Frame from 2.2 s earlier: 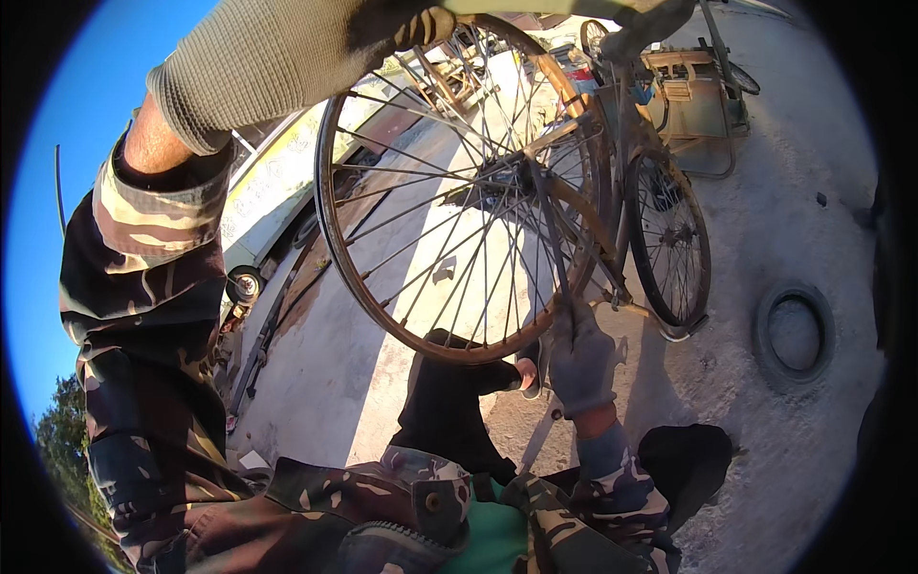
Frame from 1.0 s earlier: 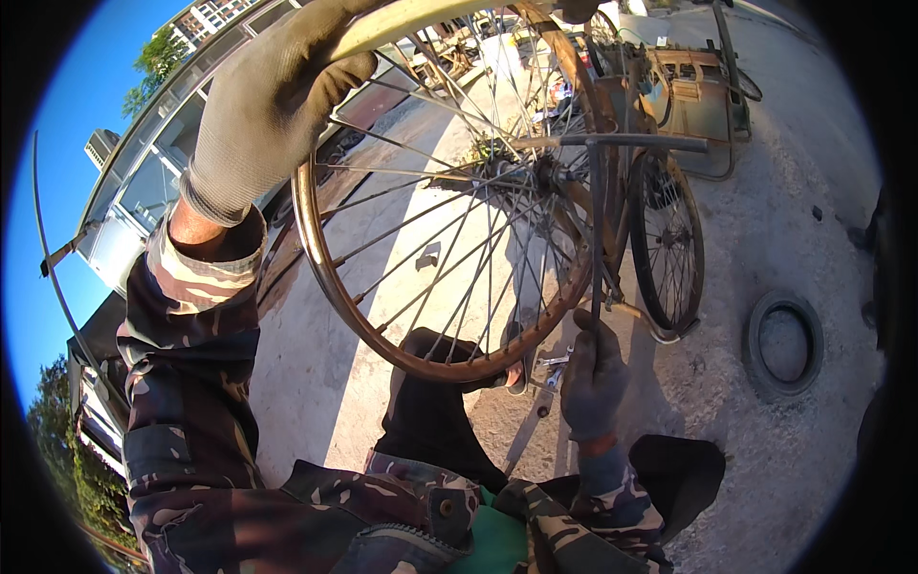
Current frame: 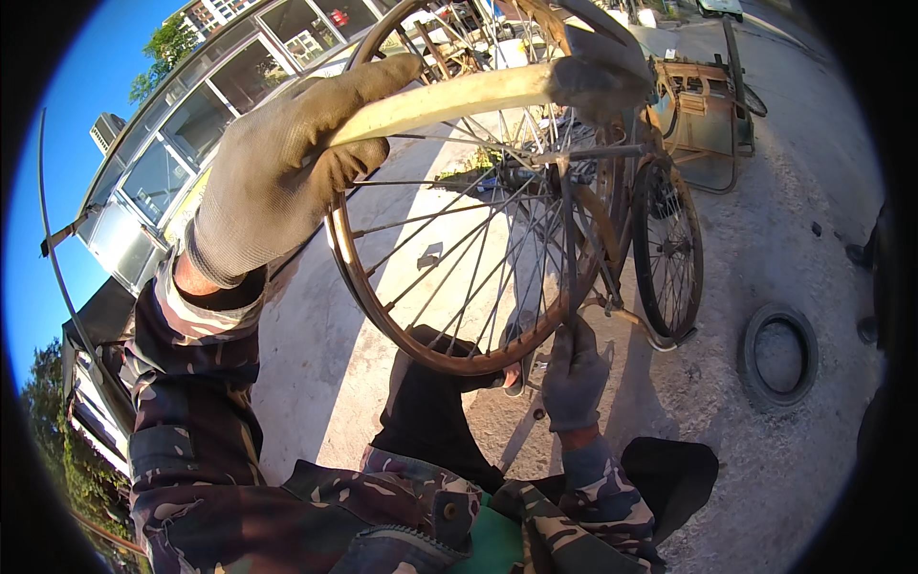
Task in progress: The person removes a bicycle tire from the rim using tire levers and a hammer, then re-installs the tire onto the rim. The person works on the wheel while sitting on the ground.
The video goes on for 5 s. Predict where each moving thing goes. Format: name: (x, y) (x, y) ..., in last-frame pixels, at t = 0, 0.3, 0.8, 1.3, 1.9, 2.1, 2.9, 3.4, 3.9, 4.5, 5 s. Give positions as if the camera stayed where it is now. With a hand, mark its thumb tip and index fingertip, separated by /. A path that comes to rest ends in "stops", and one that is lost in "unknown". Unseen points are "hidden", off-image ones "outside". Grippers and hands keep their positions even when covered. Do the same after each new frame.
claw hammer with wooden handle: (473, 95) (477, 112) (482, 131) (641, 100) (534, 20) (498, 22) (444, 71) (445, 128) (452, 142) (476, 88) (679, 62)
metal T-handle socket wrench: (569, 215) (566, 216) (555, 224) (557, 213) (612, 230) (621, 234) (613, 222) (617, 230) (583, 210) stops
left hand: (398, 155)/(412, 74) (391, 176)/(402, 99) (386, 190)/(406, 107) (498, 83)/(635, 60) (471, 79)/(522, 0) (423, 93)/(444, 5) (356, 171)/(366, 92) (359, 221)/(364, 138) (360, 233)/(367, 140) (375, 199)/(378, 70) (574, 84)/(669, 61)
right hand: (562, 332)/(566, 310) (558, 327)/(562, 306) (544, 327)/(548, 305) (549, 322)/(553, 302) (577, 340)/(575, 318) (582, 342)/(581, 323) (583, 340)/(579, 321) (584, 341)/(579, 321) (582, 321)/(577, 306) (577, 324)/(568, 313) (579, 316)/(575, 307)

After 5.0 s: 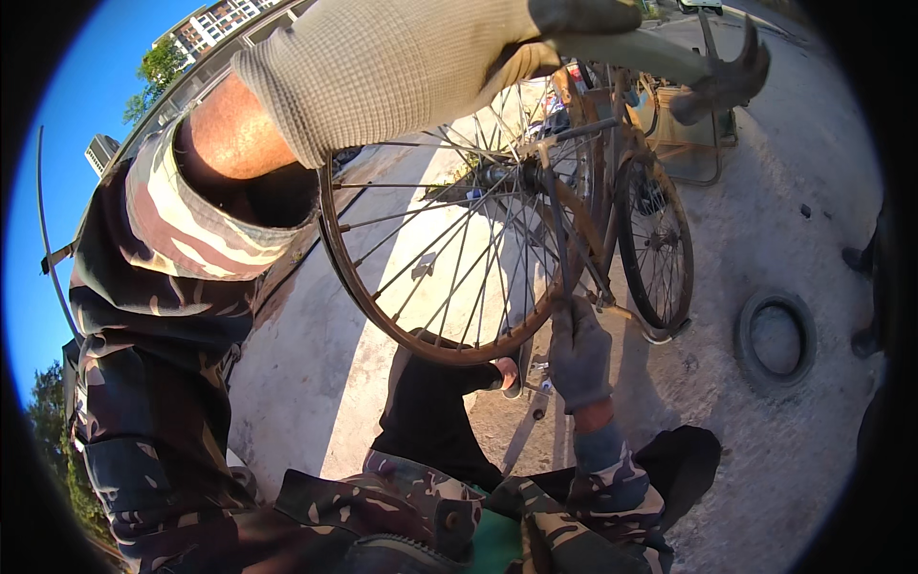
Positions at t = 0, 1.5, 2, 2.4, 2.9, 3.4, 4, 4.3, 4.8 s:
claw hammer with wooden handle: (610, 47) (463, 126) (484, 125) (499, 49) outside (458, 30) (393, 77) (352, 56) (377, 77)
metal T-handle socket wrench: (555, 201) (548, 206) (545, 206) (529, 201) (557, 200) (584, 199) (601, 205) (603, 203) (576, 203)
left hand: (519, 80)/(602, 48) (364, 185)/(385, 112) (393, 194)/(421, 97) (408, 86)/(451, 20) (434, 61)/outside (406, 88)/(425, 41) (311, 176)/(311, 87) (291, 136)/(300, 69) (311, 169)/(305, 91)
right hand: (560, 304)/(556, 296) (550, 316)/(552, 297) (543, 313)/(544, 298) (531, 309)/(532, 294) (555, 302)/(557, 288) (570, 309)/(571, 289) (573, 321)/(566, 305) (573, 318)/(567, 301) (565, 318)/(558, 305)

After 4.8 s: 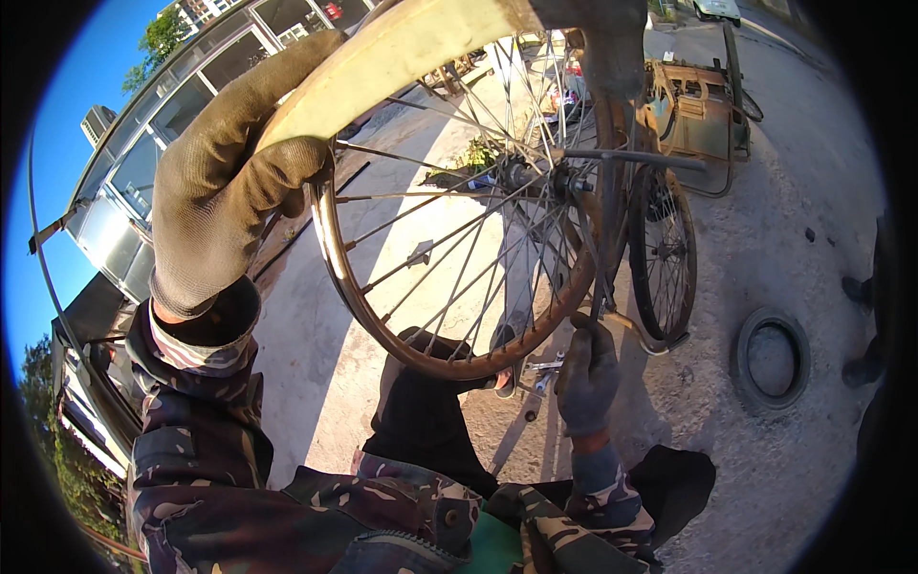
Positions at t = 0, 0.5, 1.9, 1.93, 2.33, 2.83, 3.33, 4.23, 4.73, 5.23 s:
claw hammer with wooden handle: (416, 47) (419, 62) (534, 18) (534, 14) (538, 36) (538, 85) (613, 71) outside (429, 21) (394, 82)
metal T-handle socket wrench: (604, 212) (586, 204) (605, 209) (611, 208) (599, 207) (582, 208) (592, 211) (601, 208) (660, 209) (643, 207)
left hand: (319, 167)/(314, 59) (318, 184)/(314, 77) (470, 73)/(520, 20) (468, 72)/(516, 18) (424, 94)/(469, 35) (432, 132)/(476, 37) (474, 113)/(545, 17) (443, 33)/outside (418, 86)/(430, 11) (297, 231)/(293, 94)
right hand: (582, 335)/(575, 319) (589, 323)/(581, 312) (592, 327)/(593, 310) (595, 326)/(595, 309) (593, 326)/(597, 302) (574, 326)/(577, 308) (578, 325)/(579, 306) (577, 322)/(579, 303) (608, 331)/(603, 311) (604, 325)/(597, 308)

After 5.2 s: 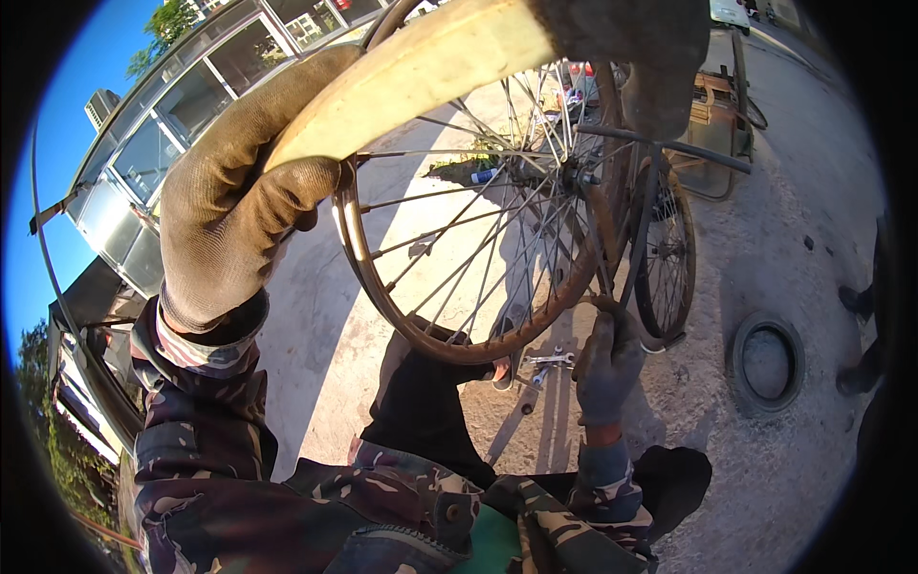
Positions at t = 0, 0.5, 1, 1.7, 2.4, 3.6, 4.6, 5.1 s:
claw hammer with wooden handle: (427, 65) (400, 48) (389, 106) (396, 144) (401, 163) (621, 49) (693, 26) (660, 57)
metal T-handle socket wrench: (647, 204) (639, 204) (645, 206) (644, 210) (610, 205) (601, 196) stops
left hand: (330, 196)/(325, 71) (322, 161)/(320, 65) (320, 208)/(312, 114) (325, 234)/(314, 135) (328, 249)/(318, 150) (564, 67)/(592, 14) (623, 23)/(667, 29) (591, 48)/(626, 51)
right hand: (607, 316)/(599, 300) (602, 320)/(596, 302) (603, 322)/(596, 306) (606, 316)/(596, 305) (595, 307)/(585, 301) (600, 298)/(591, 299) (591, 301)/(587, 299) (593, 303)/(587, 299)

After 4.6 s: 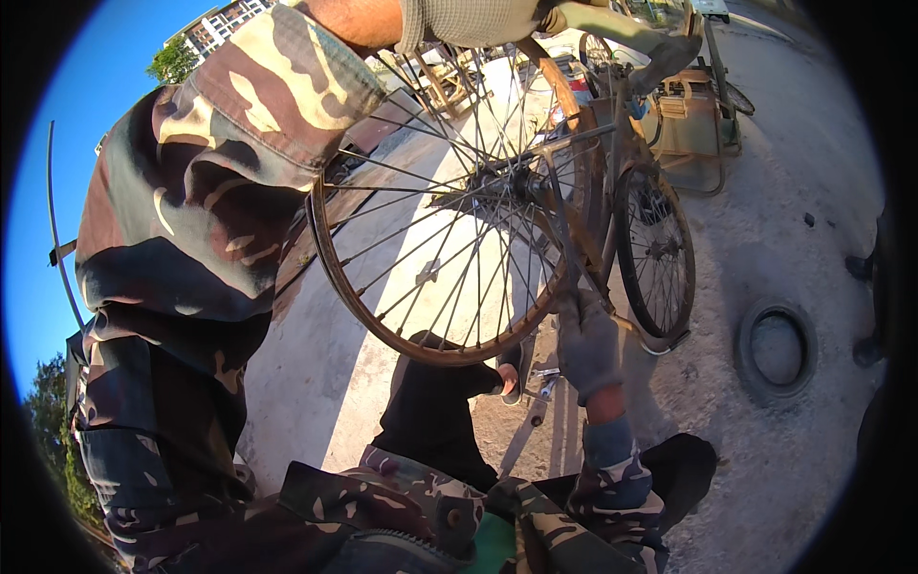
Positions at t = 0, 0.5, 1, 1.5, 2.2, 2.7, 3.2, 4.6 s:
claw hammer with wooden handle: (595, 22) (567, 61) (600, 55) (503, 53) (435, 87) (327, 98) (355, 112) (401, 203)
metal T-handle socket wrench: (559, 202) (568, 204) (561, 204) (555, 208) (637, 205) (609, 210) (575, 220) (549, 244)
left hand: (529, 40)/(575, 33) (503, 70)/(541, 64) (540, 64)/(564, 61) (450, 80)/(483, 56) (372, 139)/(390, 87) (278, 166)/(308, 118) (293, 203)/(315, 151) (322, 269)/(339, 191)
right hand: (565, 297)/(564, 297) (570, 300)/(567, 298) (566, 301)/(563, 300) (556, 299)/(553, 294) (607, 304)/(592, 300) (584, 320)/(568, 313) (559, 336)/(548, 328) (538, 331)/(530, 328)

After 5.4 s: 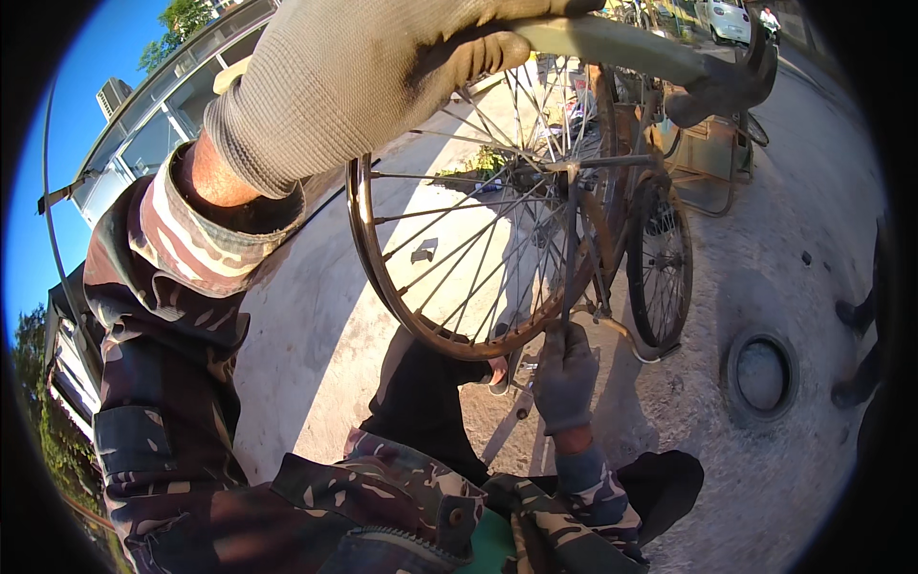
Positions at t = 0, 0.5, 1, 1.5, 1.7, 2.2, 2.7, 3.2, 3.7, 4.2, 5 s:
claw hammer with wooden handle: (595, 40) (616, 43) (527, 78) (525, 102) (526, 116) (510, 175) (532, 159) (571, 115) (593, 123) (612, 12) (518, 416)
metal T-handle socket wrench: (572, 222) (564, 230) (645, 240) (642, 235) (640, 236) (611, 252) (592, 231) (578, 227) (600, 228) (541, 228) (674, 352)
left hand: (539, 119)/(589, 54) (551, 108)/(606, 52) (460, 138)/(482, 70) (460, 160)/(477, 82) (453, 165)/(470, 82) (437, 213)/(447, 120) (448, 196)/(460, 103) (505, 148)/(553, 78) (503, 126)/(560, 90) (513, 42)/outside (494, 424)/(507, 419)
right hand: (566, 328)/(556, 327) (563, 330)/(553, 333) (587, 346)/(574, 342) (591, 338)/(579, 336) (592, 339)/(578, 336) (587, 331)/(576, 329) (574, 326)/(568, 327) (565, 329)/(562, 335) (570, 326)/(566, 331) (562, 327)/(559, 332) (618, 409)/(609, 407)

